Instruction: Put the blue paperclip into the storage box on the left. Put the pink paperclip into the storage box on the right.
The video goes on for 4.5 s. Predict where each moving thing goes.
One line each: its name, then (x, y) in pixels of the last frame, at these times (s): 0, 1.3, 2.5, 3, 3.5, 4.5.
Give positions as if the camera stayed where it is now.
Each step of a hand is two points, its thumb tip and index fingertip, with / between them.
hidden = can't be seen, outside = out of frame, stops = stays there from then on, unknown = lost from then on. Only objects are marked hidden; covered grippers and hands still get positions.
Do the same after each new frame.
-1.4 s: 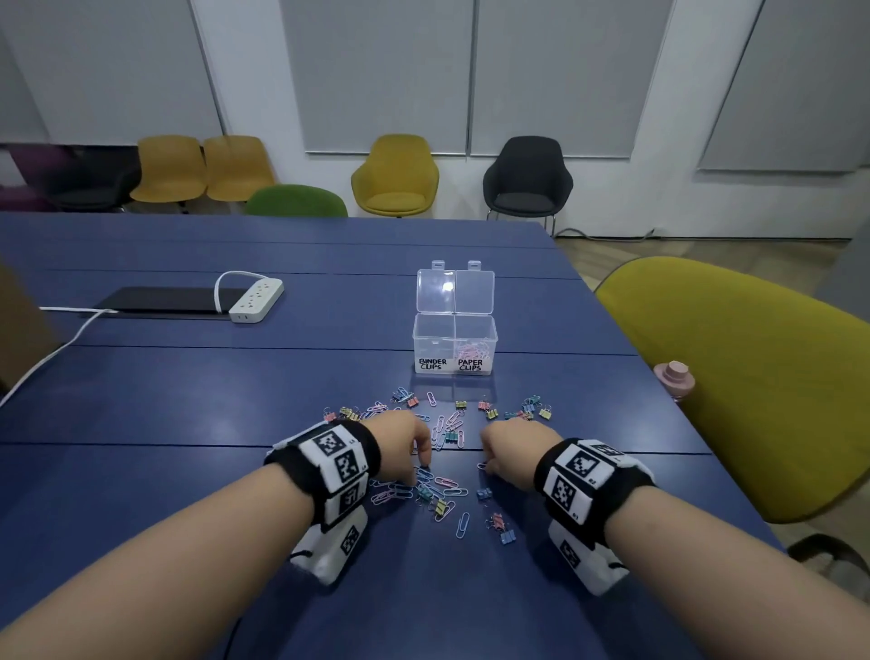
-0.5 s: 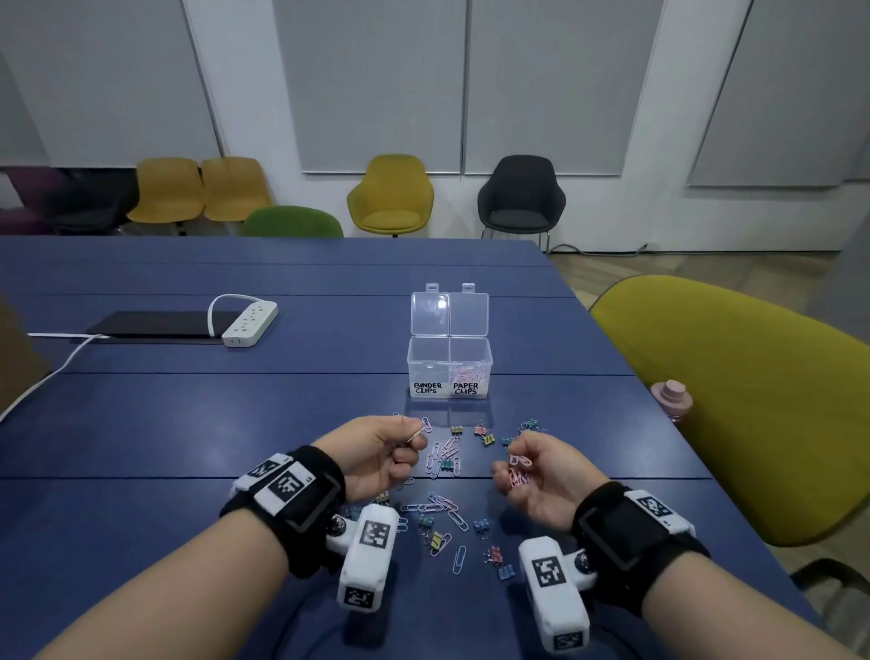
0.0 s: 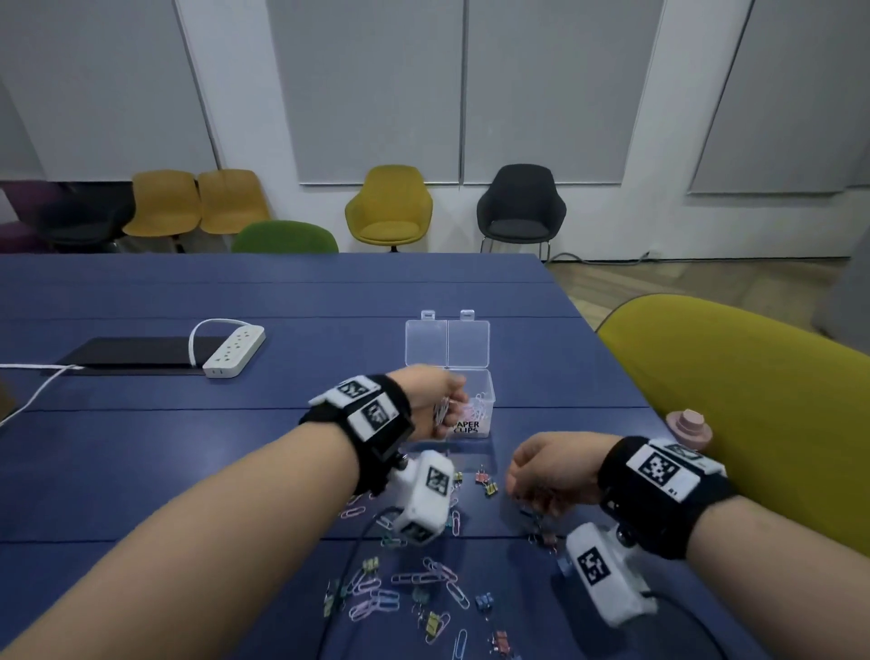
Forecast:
left hand: (461, 390)/(463, 402) (429, 524)/(426, 493) (413, 510)/(408, 508) (367, 480)/(375, 463) (380, 594)/(358, 584) (385, 565)/(366, 576)
right hand: (523, 492)/(515, 495) (461, 503)/(448, 487) (460, 513)/(464, 505) (480, 506)/(484, 500) (459, 609)/(446, 611) (457, 596)/(468, 602)

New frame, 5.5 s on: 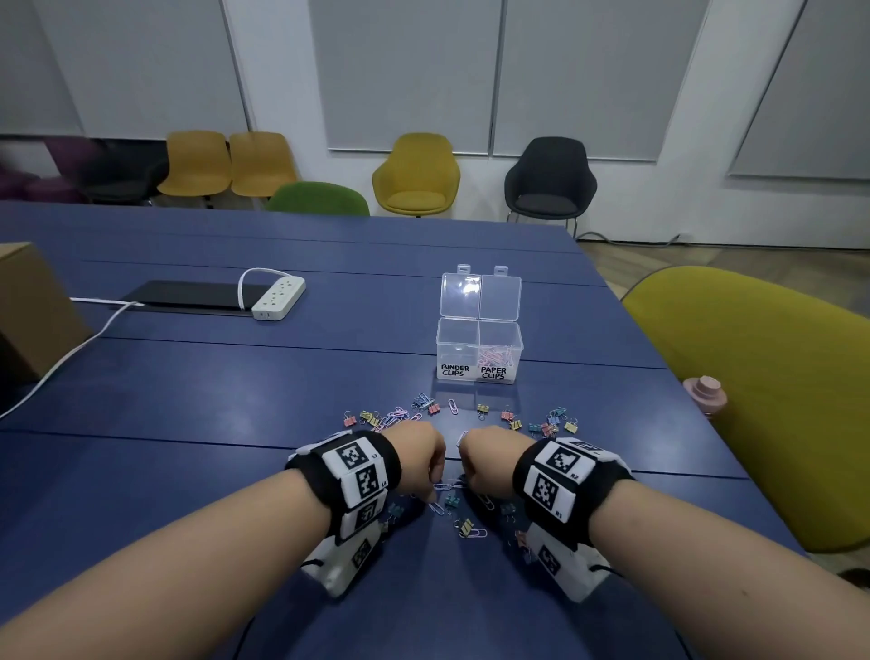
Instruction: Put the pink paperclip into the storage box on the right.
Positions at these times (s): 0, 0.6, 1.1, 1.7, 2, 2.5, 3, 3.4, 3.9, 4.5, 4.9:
bunch of pastel paperclips: hidden (495, 436) (521, 426) hidden hidden hidden hidden hidden hidden hidden hidden
left hand: (434, 495)/(435, 480) (457, 428)/(446, 429) (444, 413)/(452, 420) (492, 265)/(497, 301) (482, 348)/(477, 360) (471, 568)/(435, 488) (423, 517)/(423, 488) (426, 493)/(427, 488) (395, 433)/(390, 436) (418, 483)/(387, 466) (397, 476)/(383, 459)
right hand: (476, 471)/(476, 466) (490, 443)/(498, 430) (500, 432)/(517, 409) (511, 305)/(505, 303) (514, 316)/(506, 309) (479, 531)/(491, 485) (488, 498)/(480, 481) (488, 494)/(483, 481) (463, 425)/(480, 419) (428, 430)/(445, 427) (449, 419)/(448, 423)

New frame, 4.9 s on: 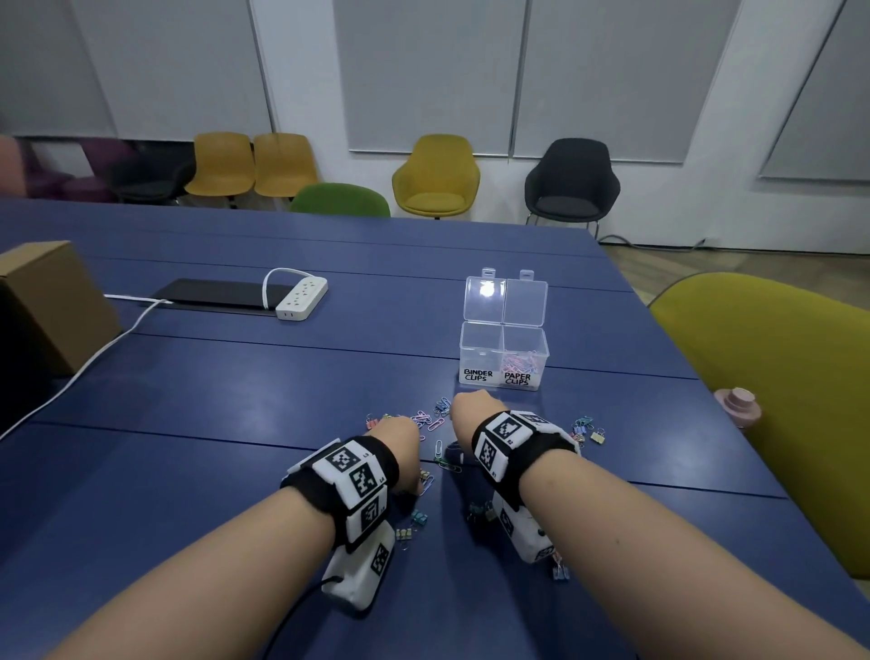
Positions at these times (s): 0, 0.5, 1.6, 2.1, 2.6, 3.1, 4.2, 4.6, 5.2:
bunch of pastel paperclips: hidden hidden hidden (386, 445) (432, 430) (518, 321) hidden hidden hidden
left hand: (420, 482)/(405, 464) (408, 471)/(405, 480) (434, 494)/(413, 474) (397, 427)/(393, 428) (443, 426)/(447, 429) (523, 256)/(538, 299) (426, 434)/(427, 418) (426, 441)/(427, 430) (389, 382)/(390, 386)
right hand: (472, 425)/(471, 429) (476, 442)/(472, 444) (440, 466)/(450, 455) (469, 455)/(479, 460) (535, 418)/(541, 415) (546, 318)/(547, 313) (446, 409)/(447, 398) (460, 430)/(462, 423) (493, 396)/(496, 400)

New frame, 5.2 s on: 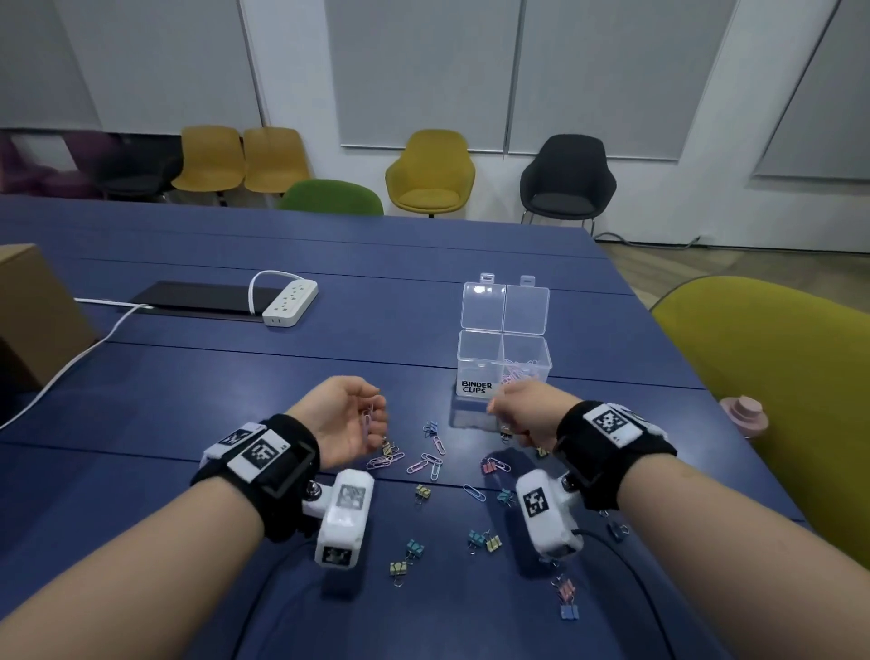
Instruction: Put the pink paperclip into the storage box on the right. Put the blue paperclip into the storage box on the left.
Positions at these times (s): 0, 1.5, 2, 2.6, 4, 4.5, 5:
bunch of pastel paperclips: (367, 419) (397, 429) hidden hidden (388, 476) (403, 460) (506, 327)
bunch of pastel paperclips: hidden hidden hidden hidden (582, 428) (637, 473) (570, 358)
left hand: (382, 399)/(382, 404) (409, 413)/(413, 415) (406, 415)/(381, 427) (402, 458)/(395, 454) (392, 460)/(368, 471) (416, 455)/(416, 455) (509, 284)/(520, 308)
right hand: (494, 412)/(496, 417) (474, 484)/(485, 490) (464, 417)/(459, 430) (436, 467)/(439, 440) (581, 440)/(596, 436) (611, 466)/(613, 462) (572, 355)/(566, 350)

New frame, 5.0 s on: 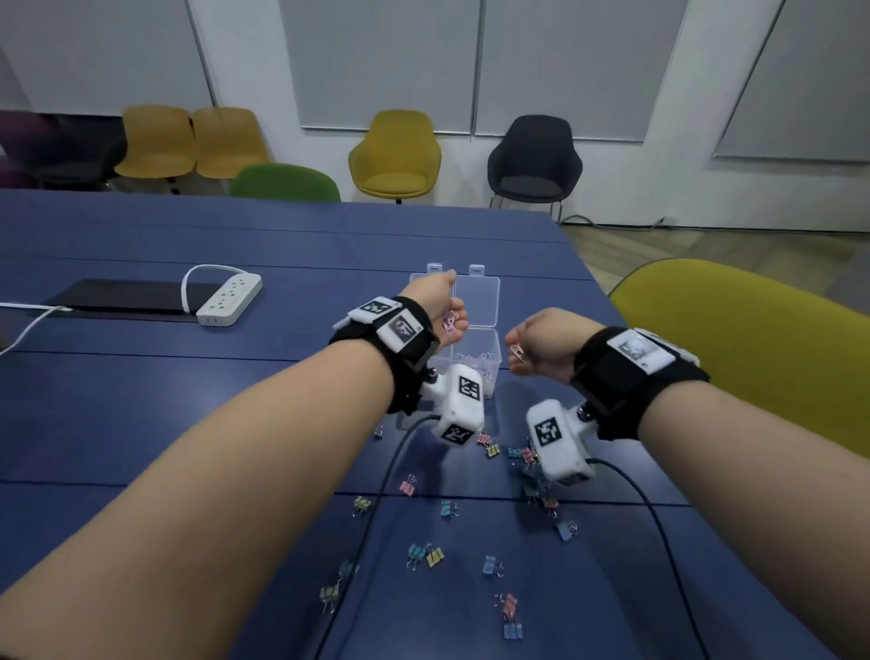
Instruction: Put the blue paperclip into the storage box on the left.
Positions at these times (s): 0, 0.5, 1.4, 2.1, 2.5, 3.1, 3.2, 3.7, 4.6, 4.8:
yellow binder clip: (329, 593) (329, 593) (329, 593) (329, 593) (329, 593) (329, 593) (329, 593) (397, 572) hidden hidden
left hand: (453, 275)/(463, 301) (401, 330)/(395, 338) (371, 455)/(376, 445) (363, 448)/(376, 438) (407, 322)/(423, 313) (377, 417)/(379, 417) (368, 482)/(364, 461) (394, 604)/(425, 528) (392, 553)/(390, 536) (378, 564)/(375, 565)
right hand: (520, 348)/(513, 343) (525, 343)/(515, 342) (486, 464)/(473, 449) (504, 465)/(501, 460) (473, 352)/(471, 349) (473, 371)/(465, 366) (500, 434)/(492, 428) (472, 610)/(464, 515) (513, 566)/(502, 550) (521, 561)/(509, 548)

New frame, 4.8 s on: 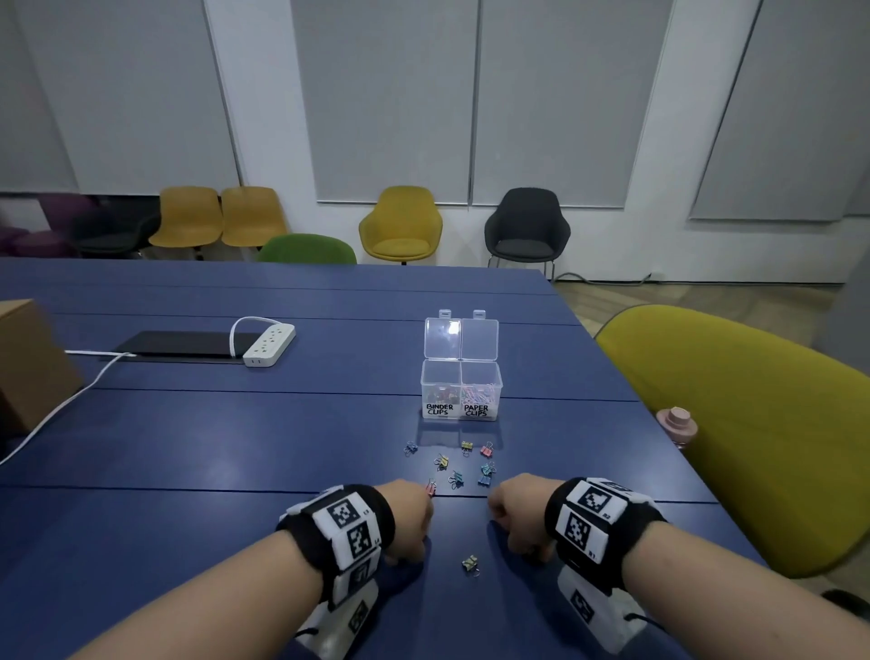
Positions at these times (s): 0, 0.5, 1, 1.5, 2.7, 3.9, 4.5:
left hand: (408, 544)/(405, 548) (448, 367)/(435, 358) (422, 389)/(417, 384) (420, 511)/(426, 460) (423, 425)/(432, 433) (404, 436)/(408, 423) (434, 464)/(440, 457)
right hand: (524, 539)/(514, 528) (503, 440)/(495, 432) (469, 336)/(461, 329) (556, 537)/(552, 488) (516, 477)/(518, 472) (470, 378)/(465, 380) (479, 517)/(465, 519)

